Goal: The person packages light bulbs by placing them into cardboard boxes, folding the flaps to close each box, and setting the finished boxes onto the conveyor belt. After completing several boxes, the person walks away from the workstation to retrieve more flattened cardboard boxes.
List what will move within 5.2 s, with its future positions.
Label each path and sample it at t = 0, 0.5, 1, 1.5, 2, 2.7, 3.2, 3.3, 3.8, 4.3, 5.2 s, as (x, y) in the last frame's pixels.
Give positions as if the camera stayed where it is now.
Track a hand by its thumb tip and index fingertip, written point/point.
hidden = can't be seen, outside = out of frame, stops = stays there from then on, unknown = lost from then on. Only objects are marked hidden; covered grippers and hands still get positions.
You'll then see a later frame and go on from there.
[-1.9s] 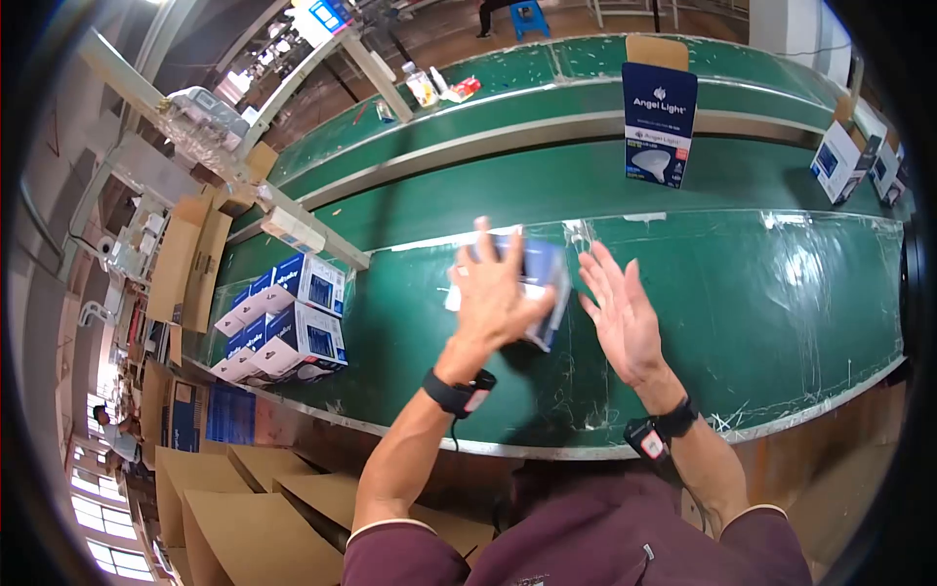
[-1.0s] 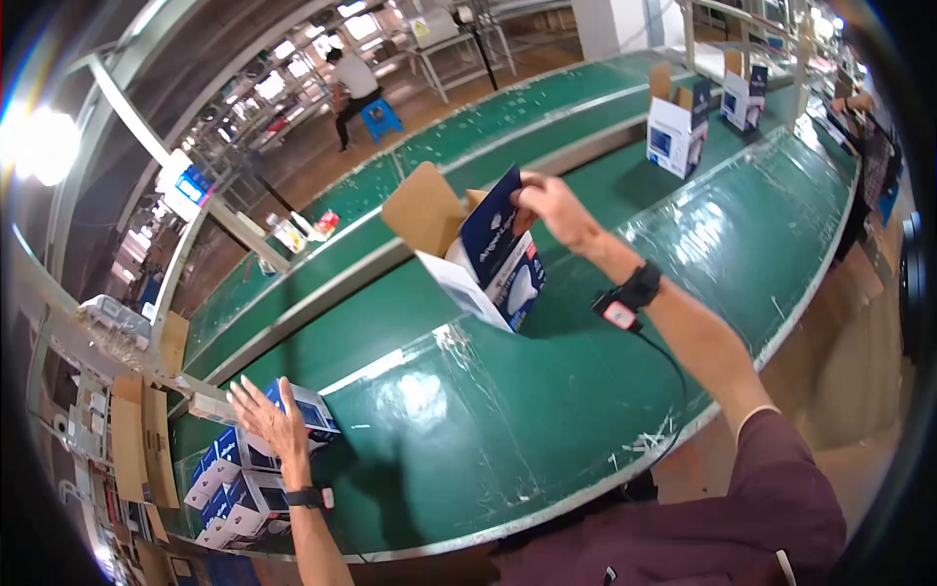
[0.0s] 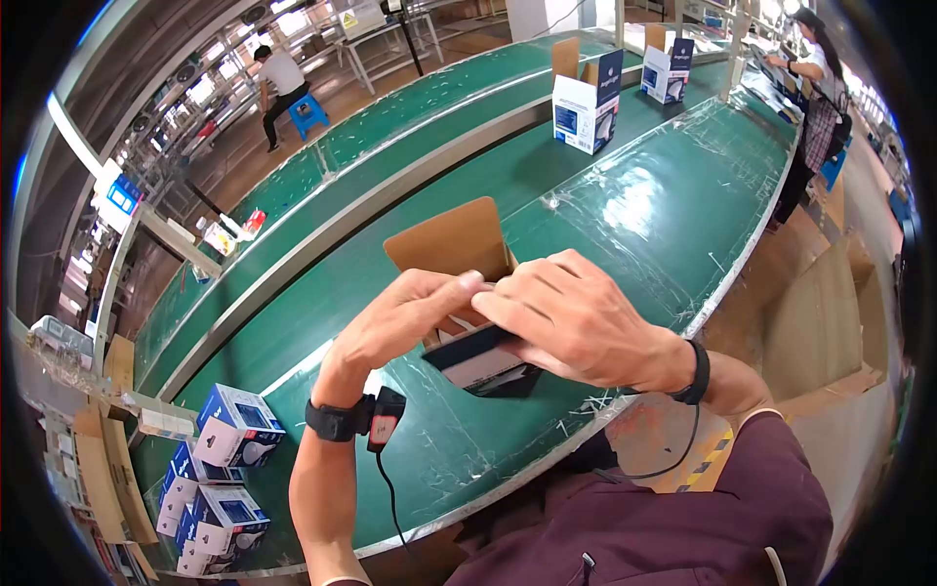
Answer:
blue and white light bulb box: (479, 334) (471, 336) (477, 334) (470, 338) (469, 337) (490, 344) (507, 371) (505, 371) (505, 361) (473, 350) (315, 381)
left hand: (478, 277)/(496, 302) (482, 315)/(481, 320) (464, 323)/(475, 309) (493, 385)/(462, 320) (478, 395)/(466, 387) (504, 414)/(496, 375) (476, 406)/(457, 345) (473, 408)/(461, 354) (478, 417)/(462, 378) (456, 368)/(408, 331) (339, 366)/(303, 346)
right hand: (516, 335)/(495, 304) (512, 344)/(469, 285) (511, 331)/(483, 301) (487, 361)/(480, 313) (515, 380)/(503, 366) (497, 345)/(494, 288) (489, 355)/(465, 345) (495, 365)/(470, 346) (525, 383)/(511, 369) (487, 355)/(482, 292) (323, 350)/(314, 305)

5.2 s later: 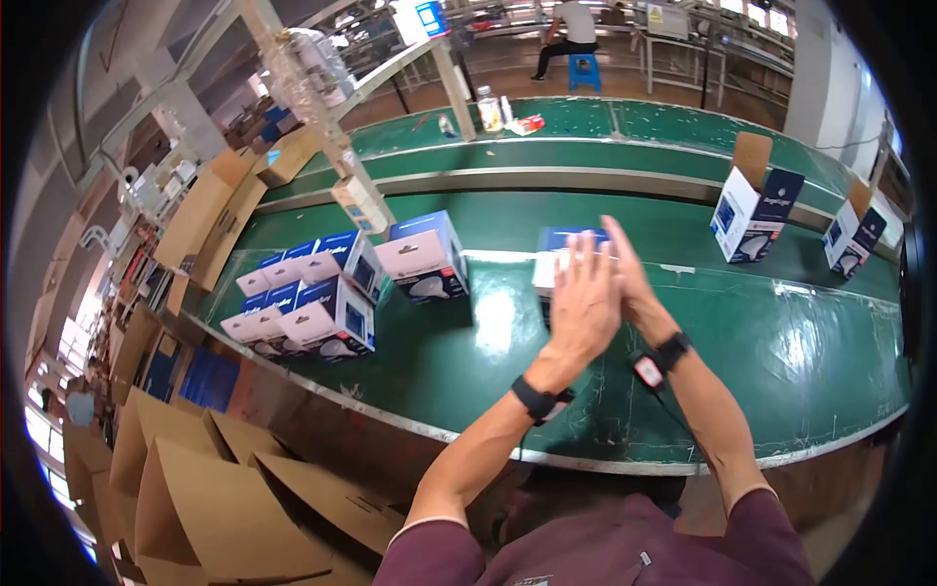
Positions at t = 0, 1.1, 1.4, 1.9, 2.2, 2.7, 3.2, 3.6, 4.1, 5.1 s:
blue and white light bulb box: (571, 272) (480, 253) stops
blue and white light bulb box: (753, 212) (698, 249) (670, 383) (666, 383) (667, 376) (670, 373) (661, 352) (657, 368) (665, 366) (681, 372)
left hand: (614, 276)/(595, 240) (649, 250)/(611, 181) (715, 334)/(724, 299) (742, 304)/(742, 335) (742, 371)/(731, 381) (720, 387)/(719, 384) (723, 354)/(747, 291) (699, 427)/(735, 337) (678, 399)/(710, 359) (693, 398)/(700, 376)
right hand: (594, 256)/(602, 220) (781, 241)/(791, 236) (772, 315)/(772, 302) (743, 389)/(770, 348) (734, 395)/(759, 370) (729, 399)/(760, 363) (735, 360)/(748, 331) (725, 371)/(734, 346) (730, 386)/(727, 372) (738, 413)/(751, 394)

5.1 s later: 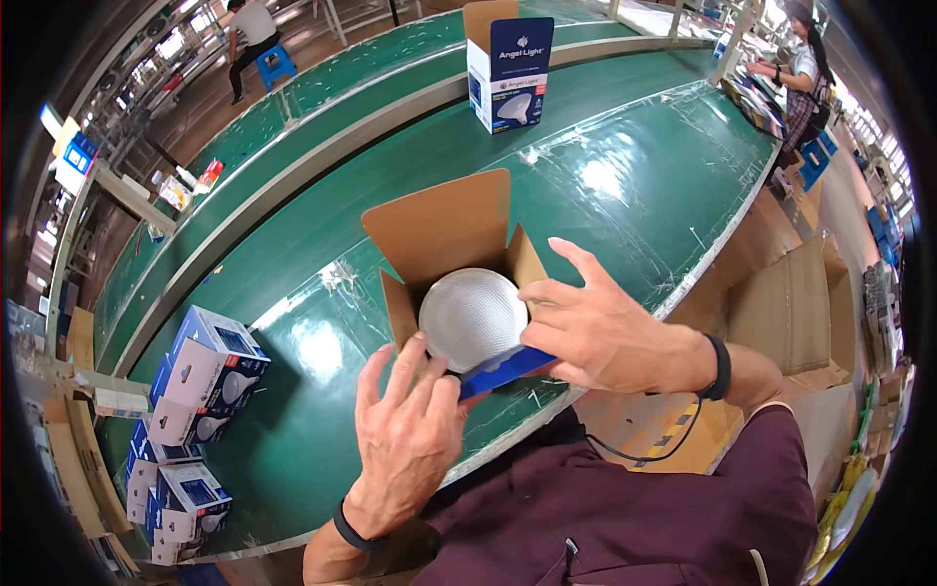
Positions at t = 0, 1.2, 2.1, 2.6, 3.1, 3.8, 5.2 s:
blue and white light bulb box: (215, 362) (215, 362) (215, 362) (215, 362) (215, 362) (213, 362) (200, 390)
blue and white light bulb box: (471, 322) (502, 333) (489, 355) (461, 348) (421, 327) (249, 320) (248, 348)
blue and white light bulb box: (508, 78) (508, 78) (508, 78) (508, 78) (508, 78) (508, 78) (424, 254)
left hand: (465, 399)/(450, 378) (508, 419)/(496, 379) (447, 399)/(413, 368) (461, 409)/(452, 374) (423, 345)/(380, 306) (182, 428)/(177, 423) (355, 378)/(244, 302)
right hand: (541, 372)/(540, 346) (509, 340)/(499, 272) (519, 374)/(501, 369) (536, 418)/(494, 377) (476, 321)/(470, 253) (286, 263)/(291, 218) (504, 148)/(496, 142)

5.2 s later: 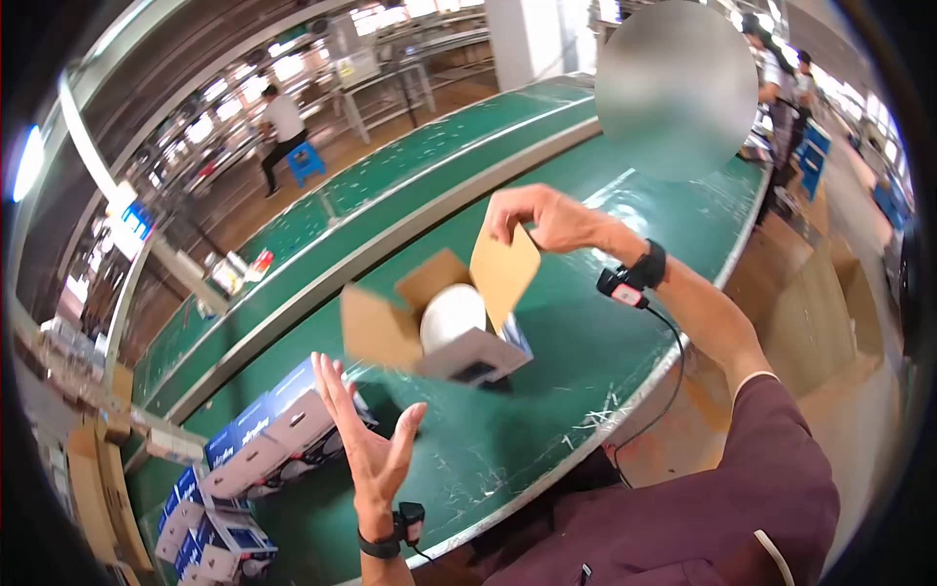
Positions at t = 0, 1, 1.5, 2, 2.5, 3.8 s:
blue and white light bulb box: (466, 325) (506, 357) (454, 363) (468, 367) (498, 348) (463, 372)
left hand: (419, 414)/(331, 358) (517, 310)/(518, 320) (524, 327)/(524, 323) (482, 318)/(486, 313) (514, 390)/(489, 316) (526, 391)/(522, 350)
right hand: (516, 241)/(509, 237) (543, 332)/(523, 310) (551, 357)/(525, 297) (567, 330)/(549, 301) (515, 311)/(506, 272) (591, 330)/(574, 285)

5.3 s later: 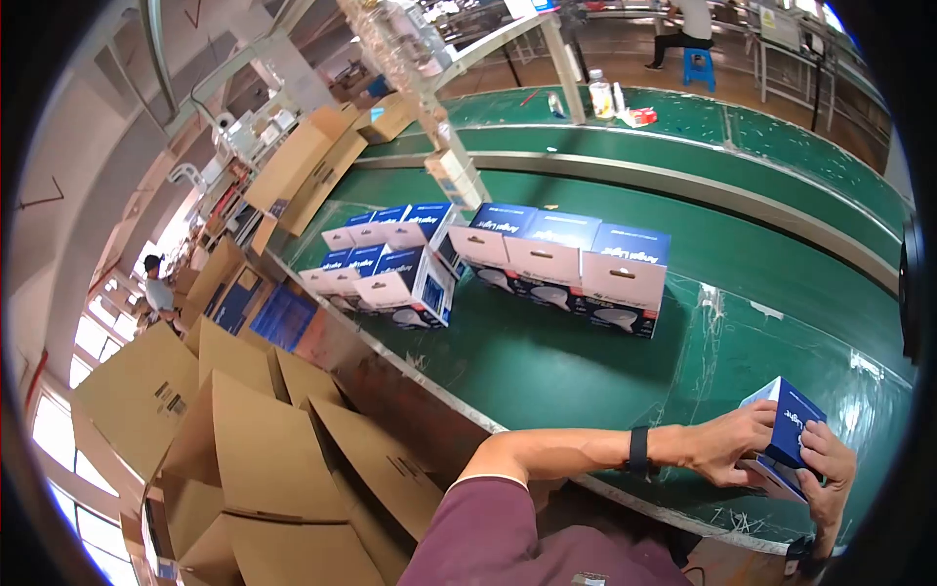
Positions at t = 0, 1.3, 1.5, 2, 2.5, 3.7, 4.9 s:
blue and white light bulb box: (780, 437) (777, 431) (778, 422) (708, 307) (684, 384) hidden hidden
left hand: (746, 481)/(771, 458) (782, 407)/(776, 364) (764, 403)/(758, 359) (459, 249)/(447, 246) (647, 432)/(628, 364) unknown
right hand: (797, 485)/(802, 458) (799, 442)/(826, 401) (802, 429)/(819, 398) (737, 294)/(737, 274) (708, 389)/(726, 352) unknown

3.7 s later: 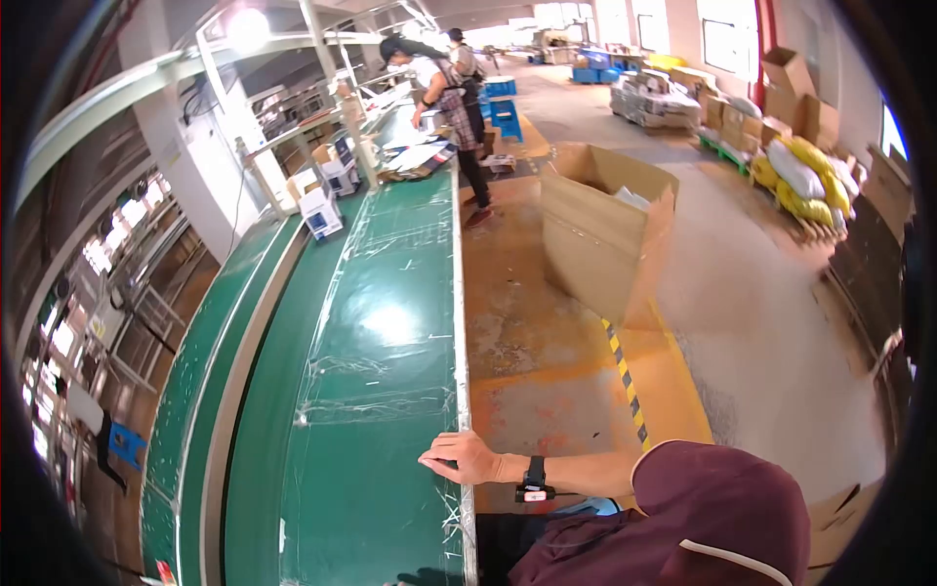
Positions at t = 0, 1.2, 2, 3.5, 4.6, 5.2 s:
blue and white light bulb box: (319, 209) (319, 209) (307, 239) outside (266, 562) (259, 571)

